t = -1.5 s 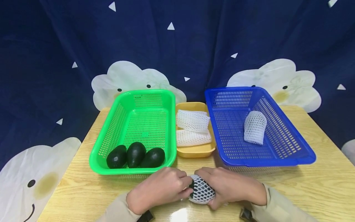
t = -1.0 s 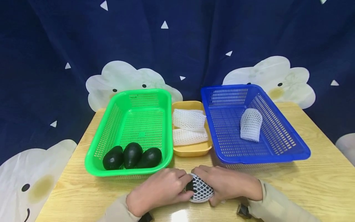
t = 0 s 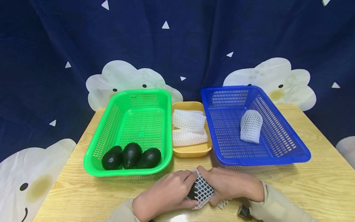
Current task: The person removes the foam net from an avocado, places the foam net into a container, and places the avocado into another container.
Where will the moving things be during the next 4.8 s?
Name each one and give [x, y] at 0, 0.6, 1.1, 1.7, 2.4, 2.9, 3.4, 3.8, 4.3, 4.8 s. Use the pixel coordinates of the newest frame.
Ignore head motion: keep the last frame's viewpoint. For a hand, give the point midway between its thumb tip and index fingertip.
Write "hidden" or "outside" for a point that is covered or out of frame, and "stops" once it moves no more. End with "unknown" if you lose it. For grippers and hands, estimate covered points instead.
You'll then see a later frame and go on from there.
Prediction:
dark green avocado: [196, 188] [195, 188] [192, 190] [191, 191] [189, 190] [185, 186] [184, 184] [184, 184] [181, 179] [170, 169]
left hand: [200, 188] [200, 190] [200, 191] [199, 190] [198, 186] [196, 182] [193, 179] [192, 181] [191, 176] [181, 165]
right hand: [207, 190] [204, 192] [203, 197] [203, 194] [200, 194] stops

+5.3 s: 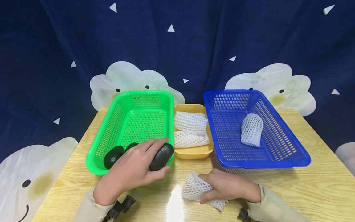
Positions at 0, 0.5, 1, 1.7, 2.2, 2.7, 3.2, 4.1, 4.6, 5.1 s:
dark green avocado: [159, 157] [151, 148] [145, 142] [138, 135] [134, 134] [134, 129] [132, 122] [127, 128] [126, 135] [126, 136]
left hand: [170, 153] [161, 146] [154, 139] [147, 133] [142, 130] [141, 128] [138, 121] [136, 128] [132, 135] [132, 137]

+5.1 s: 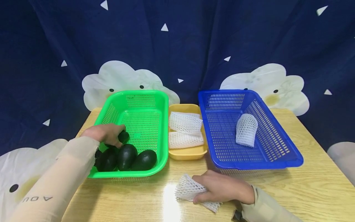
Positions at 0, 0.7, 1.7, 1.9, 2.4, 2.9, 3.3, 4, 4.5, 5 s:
left hand: [126, 138] [127, 138] [126, 131] [126, 131] [131, 132] [136, 132] [141, 134] [153, 143] [161, 150] [170, 159]

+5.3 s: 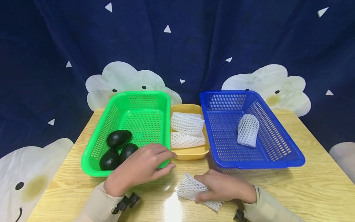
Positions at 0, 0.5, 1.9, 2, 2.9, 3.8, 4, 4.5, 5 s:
white foam net: [197, 191] [198, 191] [203, 197] [204, 194] [202, 162] [189, 145] [189, 141] [185, 139] [184, 141]
left hand: [177, 162] [186, 173] [190, 180] [190, 182] [193, 193] [195, 195] stops
right hand: [198, 196] [197, 196] [208, 199] [208, 197] [208, 165] [197, 147] [196, 143] [190, 138] [189, 141]

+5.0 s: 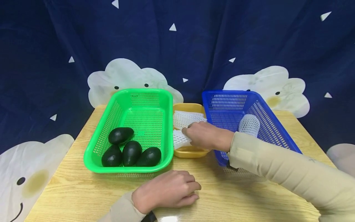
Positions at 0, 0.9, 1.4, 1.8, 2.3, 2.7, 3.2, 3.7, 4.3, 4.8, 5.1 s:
right hand: [191, 139] [188, 144] [189, 143] [190, 139] [191, 142] [194, 142] [193, 144] [190, 143] [192, 137] [206, 126] [217, 123]

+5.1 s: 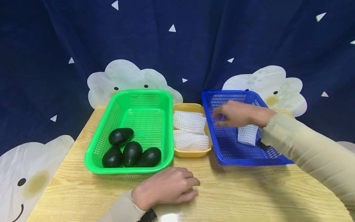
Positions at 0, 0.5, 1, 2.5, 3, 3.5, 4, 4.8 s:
right hand: [216, 123] [231, 115] [242, 113] [240, 120] [236, 120] [236, 121] [242, 123] [237, 119]

